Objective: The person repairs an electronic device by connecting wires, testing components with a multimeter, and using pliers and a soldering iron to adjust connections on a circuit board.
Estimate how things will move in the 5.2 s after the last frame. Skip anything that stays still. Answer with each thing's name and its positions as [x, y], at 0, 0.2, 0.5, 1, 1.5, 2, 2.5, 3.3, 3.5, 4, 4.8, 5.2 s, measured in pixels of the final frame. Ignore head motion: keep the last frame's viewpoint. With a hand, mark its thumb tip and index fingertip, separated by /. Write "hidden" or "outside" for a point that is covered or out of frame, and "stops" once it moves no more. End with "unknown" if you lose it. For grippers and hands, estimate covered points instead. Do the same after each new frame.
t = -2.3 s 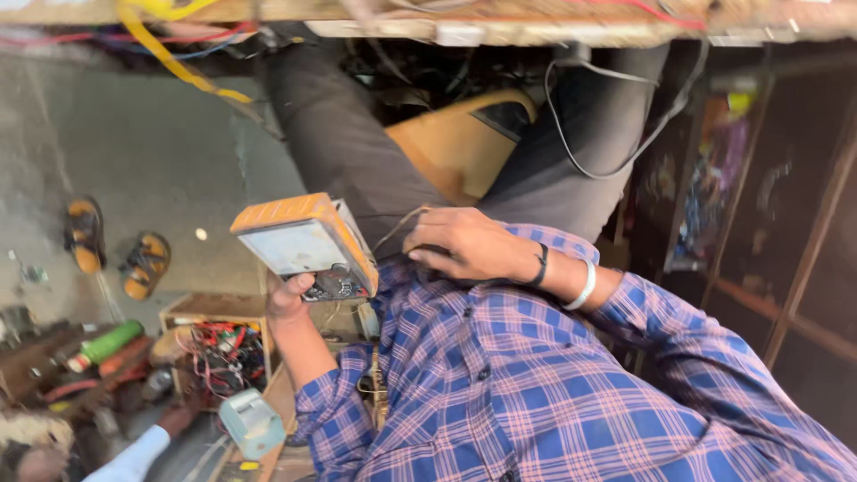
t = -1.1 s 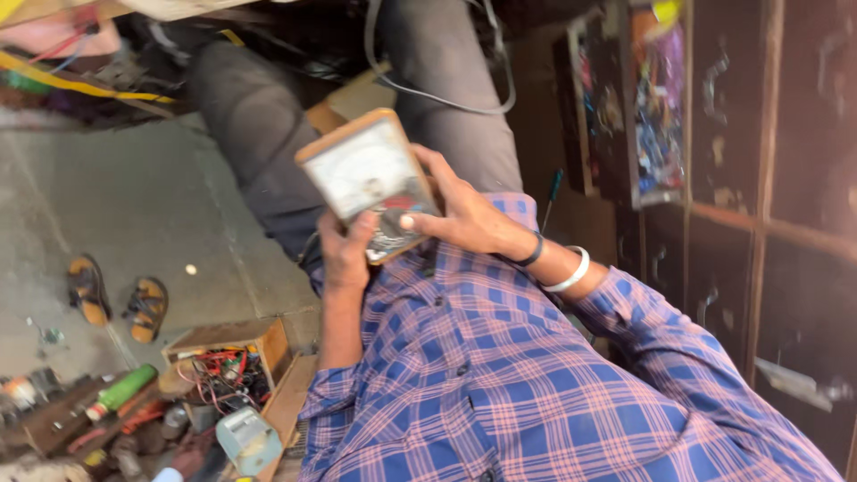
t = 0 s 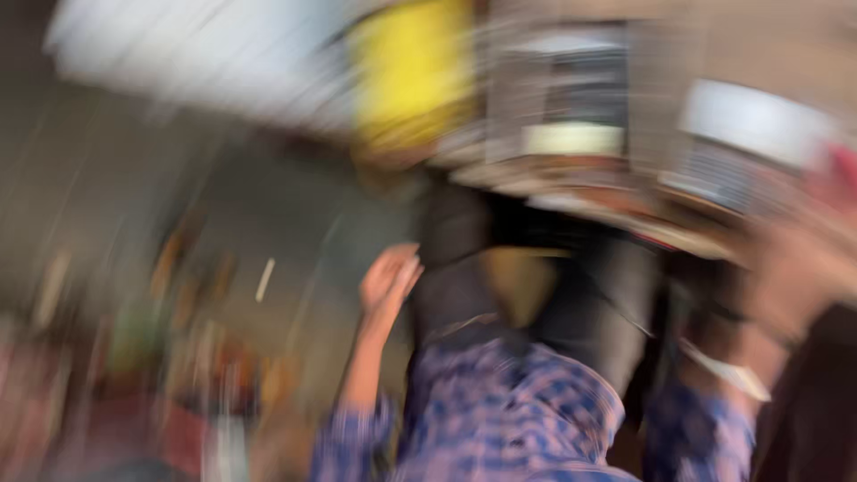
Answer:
analog multimeter with orange case: [743, 151] [822, 201] outside outside stops
small grey digital multimeter: hidden hidden hidden [343, 92] [793, 319] [806, 181] [649, 32] [724, 298] [753, 298] outside outside outside
red test lead with probe: hidden hidden hidden [368, 86] [701, 352] [723, 209] [709, 269] [752, 381] [757, 393] [737, 194] [772, 182] [734, 216]
black test lead with probe: hidden hidden hidden hidden [684, 368] [679, 306] [675, 256] [718, 191] [729, 175] [755, 135] [765, 176] [759, 169]
left hand: [412, 257]/[413, 246] [423, 162]/[418, 153] [321, 92]/[288, 94] [359, 82]/[340, 67] [759, 305]/[763, 290] [757, 140]/[736, 95] outside [753, 292]/[754, 238] [697, 307]/[696, 271] outside outside outside
right hand: [716, 171]/[721, 138] [766, 206]/[784, 178] [833, 362]/outside [797, 363]/[814, 340] [678, 343]/[719, 289] [702, 357]/[674, 342] [721, 428]/[704, 424] [672, 325]/[661, 303] [667, 319]/[675, 297] [675, 369]/[657, 353] [687, 355]/[674, 321] [683, 363]/[674, 330]

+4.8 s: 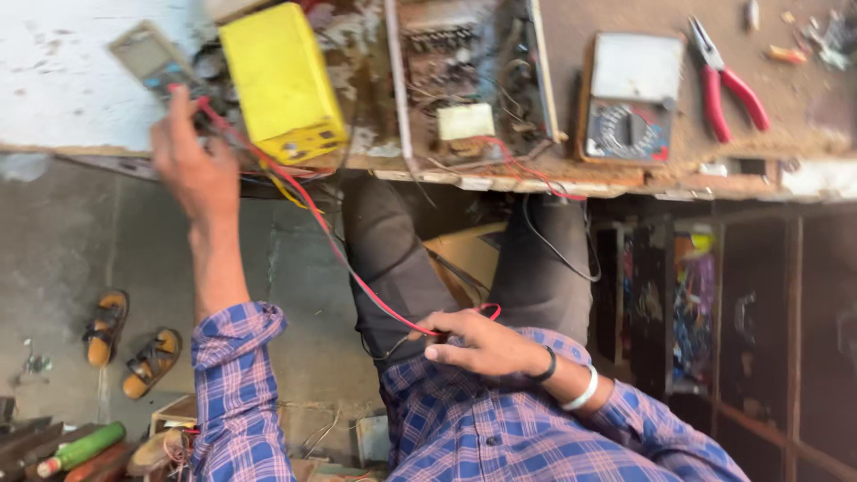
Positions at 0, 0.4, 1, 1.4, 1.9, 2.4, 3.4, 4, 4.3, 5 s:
analog multimeter with orange case: [631, 99] [631, 99] [631, 99] [631, 99] [631, 99] [631, 99] [631, 99] [631, 99] [640, 129] [634, 131]
small grey digital multimeter: [157, 64] [162, 71] hidden hidden hidden [181, 54] stops
red test lead with probe: [335, 248] [355, 269] [348, 269] [352, 271] [349, 273] [412, 323] [595, 272] [598, 236] [594, 233] [584, 234]
black test lead with probe: [328, 250] [328, 245] [331, 261] [332, 251] [342, 275] [363, 284] [560, 276] [602, 225] [589, 238] [577, 230]
left hand: [214, 130]/[188, 88] [202, 120]/[193, 112] [194, 118]/[196, 103] [184, 122]/[188, 111] [238, 140]/[228, 146] [324, 218]/[331, 225] [610, 222]/[591, 205] [603, 161]/[601, 135] [600, 152]/[609, 131] [590, 157]/[591, 144]
right hand: [429, 353]/[414, 337] [437, 355]/[424, 338] [424, 352]/[408, 335] [423, 350]/[408, 333] [423, 346]/[407, 330] [468, 357]/[453, 352] [709, 192]/[717, 181] [685, 158]/[679, 146] [683, 161]/[676, 147] [679, 157]/[669, 146]

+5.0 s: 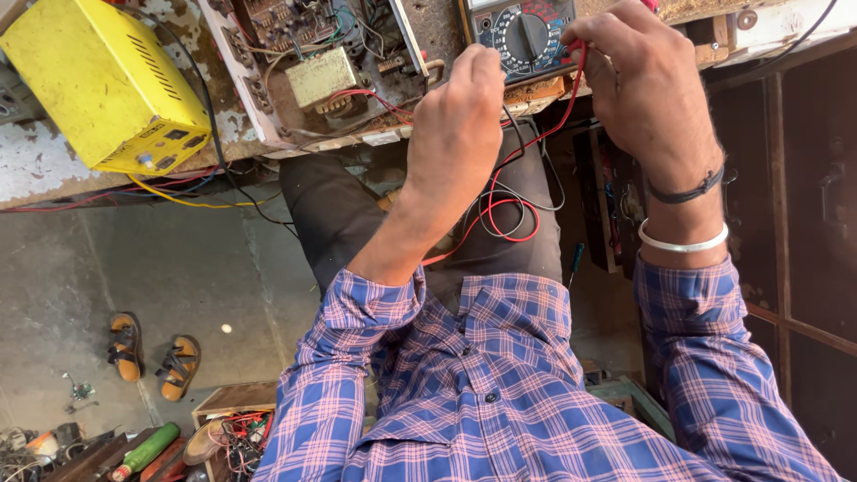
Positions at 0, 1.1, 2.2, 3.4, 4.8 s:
analog multimeter with orange case: [520, 36] [516, 48] [457, 93] stops
red test lead with probe: [501, 181] [498, 220] [474, 207] [463, 235] [542, 233]
black test lead with probe: [498, 174] [509, 230] [491, 209] [498, 183] [504, 181]
left hand: [491, 79]/[487, 61] [511, 65]/[501, 73] [425, 288]/[416, 261] [380, 261]/[404, 226] [415, 145]/[406, 125]
right hand: [594, 51]/[575, 41] [580, 67]/[564, 50] [431, 280]/[417, 245] [450, 265]/[445, 288] [541, 234]/[526, 204]

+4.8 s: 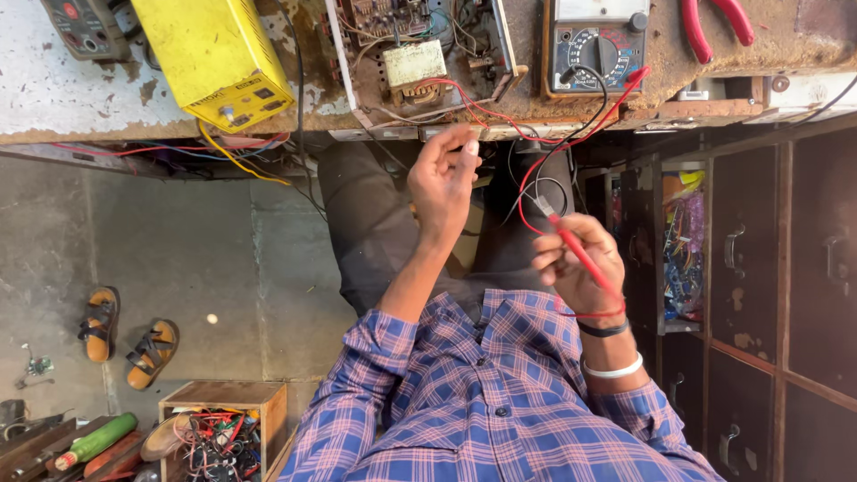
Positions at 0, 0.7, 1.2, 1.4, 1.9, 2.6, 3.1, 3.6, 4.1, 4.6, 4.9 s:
red test lead with probe: [573, 245] [588, 234] [573, 227] [556, 214] [531, 214] [518, 210] [482, 220] [467, 226] [470, 220] [480, 222] [484, 223]
black test lead with probe: [549, 187] [549, 187] [549, 187] [564, 169] [553, 163] [577, 163] [537, 175] [537, 175] [537, 175] [537, 156] [564, 154]
thin red transformer wire: [463, 102] [476, 116] [463, 114] [472, 122] [465, 124] [472, 122] [442, 136] [431, 138] [437, 131] [448, 130] [456, 130]
thin red transformer wire: [506, 119] [506, 119] [506, 119] [506, 119] [506, 119] [506, 119] [506, 119] [506, 119] [506, 119] [506, 119] [476, 120]
left hand: [472, 147]/[466, 129] [492, 146]/[491, 140] [477, 149]/[485, 140] [485, 163]/[495, 153] [476, 165]/[490, 155] [473, 167]/[481, 163] [438, 171]/[445, 165] [433, 175]/[440, 171] [435, 171]/[444, 168] [447, 174]/[454, 170] [453, 175]/[458, 173]
right hand: [573, 245]/[561, 217] [641, 219]/[567, 223] [587, 217]/[573, 205] [538, 211]/[544, 196] [517, 209]/[528, 198] [517, 207]/[530, 191] [551, 223]/[548, 216] [455, 218]/[457, 212] [532, 241]/[517, 244] [486, 177]/[498, 151] [492, 170]/[496, 154]

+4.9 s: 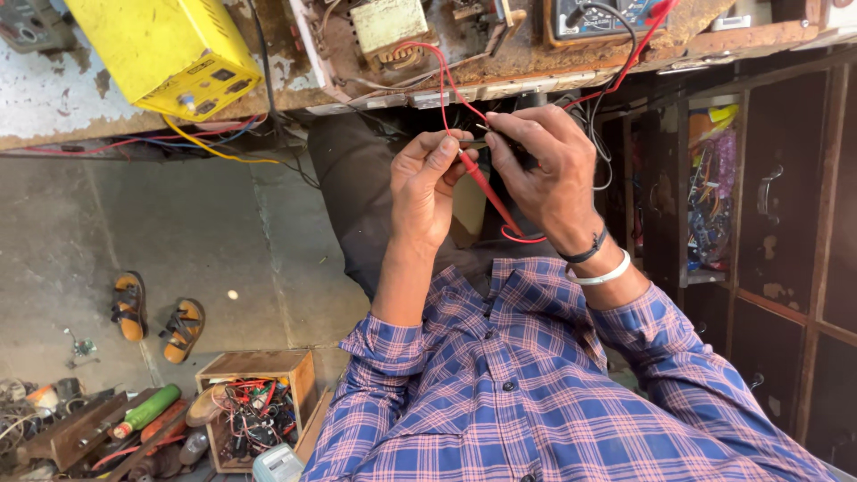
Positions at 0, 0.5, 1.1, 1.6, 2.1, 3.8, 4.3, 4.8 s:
black test lead with probe: [576, 114] [593, 116] [587, 119] [591, 115] [589, 115] [593, 103] [593, 97] [581, 101]
right hand: [492, 134]/[494, 115] [499, 127]/[503, 112] [496, 141]/[499, 115] [493, 137]/[495, 120] [497, 128]/[498, 114] [500, 127]/[499, 115] [503, 124]/[502, 114] [498, 131]/[499, 95]

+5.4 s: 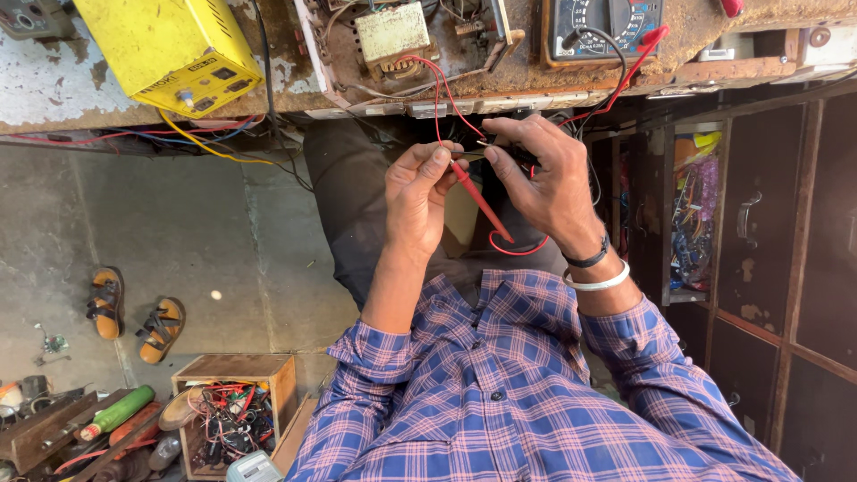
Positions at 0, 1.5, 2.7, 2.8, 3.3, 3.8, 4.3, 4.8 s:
black test lead with probe: [580, 127] [571, 140] [545, 162] [537, 167] [537, 159] [578, 132] [557, 132] [570, 134]
right hand: [489, 152]/[488, 121] [471, 171]/[474, 161] [505, 155]/[516, 128] [501, 160]/[510, 130] [492, 150]/[493, 133] [499, 142]/[499, 132] [486, 167]/[490, 157] [469, 170]/[471, 162]

